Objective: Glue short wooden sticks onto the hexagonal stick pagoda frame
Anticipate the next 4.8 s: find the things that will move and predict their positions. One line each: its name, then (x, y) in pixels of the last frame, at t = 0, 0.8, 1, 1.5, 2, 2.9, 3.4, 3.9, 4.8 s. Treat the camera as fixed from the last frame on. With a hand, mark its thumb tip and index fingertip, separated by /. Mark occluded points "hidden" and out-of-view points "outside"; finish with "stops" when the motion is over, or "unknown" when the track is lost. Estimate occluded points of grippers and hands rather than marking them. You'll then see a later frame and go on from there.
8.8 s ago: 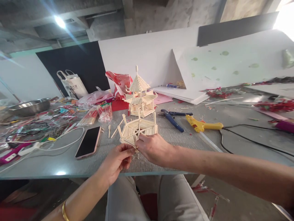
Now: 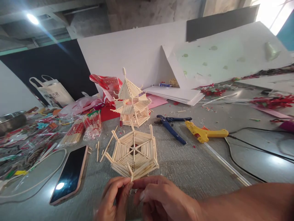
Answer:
yellow hot glue gun: (203, 133) (203, 133) (203, 133) (203, 133) (203, 133) (203, 133) (201, 133) (233, 123) (208, 179)
short wooden stick piece: (132, 181) (132, 181) (132, 179) (132, 178) (132, 179) (131, 179) (145, 185) (163, 193) (123, 190)
right hand: (141, 198)/(131, 190) (148, 203)/(132, 193) (149, 198)/(135, 194) (148, 197)/(137, 192) (152, 205)/(139, 197) (216, 128)/(210, 125) (214, 139)/(204, 134) (232, 137)/(218, 131) (211, 194)/(212, 185)

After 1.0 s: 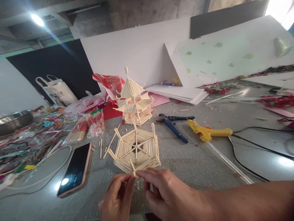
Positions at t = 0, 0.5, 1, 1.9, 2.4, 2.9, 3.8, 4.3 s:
yellow hot glue gun: (206, 133) (206, 133) (206, 133) (206, 133) (204, 132) (237, 121) (210, 176) (178, 195)
short wooden stick piece: (135, 176) (135, 175) (134, 176) (134, 176) (147, 181) (165, 189) (126, 185) (131, 183)
right hand: (151, 193)/(137, 189) (150, 193)/(139, 188) (154, 200)/(141, 193) (220, 127)/(213, 124) (217, 138)/(208, 134) (236, 135)/(221, 130) (213, 191)/(215, 182) (181, 198)/(184, 191)

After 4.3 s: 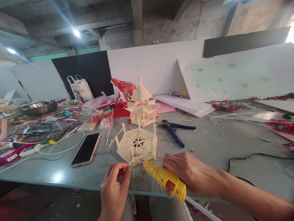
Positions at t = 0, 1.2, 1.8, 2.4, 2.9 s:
yellow hot glue gun: (165, 179) (181, 168) (182, 168) (194, 152) (203, 135)
short wooden stick piece: (130, 164) (139, 171) (140, 171) (128, 168) (128, 163)
left hand: (129, 168)/(128, 170) (138, 173)/(138, 176) (140, 174)/(139, 175) (128, 171)/(127, 172) (128, 167)/(125, 169)
right hand: (167, 180)/(171, 177) (198, 197)/(193, 187) (201, 199)/(193, 187) (193, 161)/(200, 160) (207, 140)/(209, 138)

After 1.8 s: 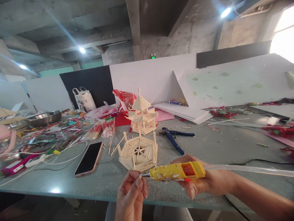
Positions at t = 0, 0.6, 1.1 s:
yellow hot glue gun: (177, 171) (189, 158) (200, 142)
short wooden stick piece: (140, 176) (130, 174) (130, 171)
left hand: (141, 179)/(140, 181) (130, 177)/(129, 179) (130, 174)/(127, 177)
right hand: (192, 197)/(188, 190) (190, 166)/(196, 165) (205, 147)/(206, 145)

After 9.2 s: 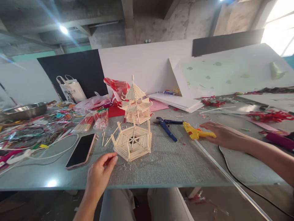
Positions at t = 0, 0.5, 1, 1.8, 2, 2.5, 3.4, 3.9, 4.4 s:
yellow hot glue gun: (196, 132) (196, 129) (196, 125) (155, 174) (155, 177) (153, 178) (150, 177) stops
short wooden stick piece: (117, 155) (117, 154) (121, 157) (119, 150) (122, 156) (128, 158) stops
left hand: (117, 157)/(117, 155) (116, 156)/(116, 154) (120, 160)/(121, 157) (118, 155)/(120, 152) (120, 159)/(122, 156) (126, 161)/(127, 159) (127, 158)/(127, 160) stops

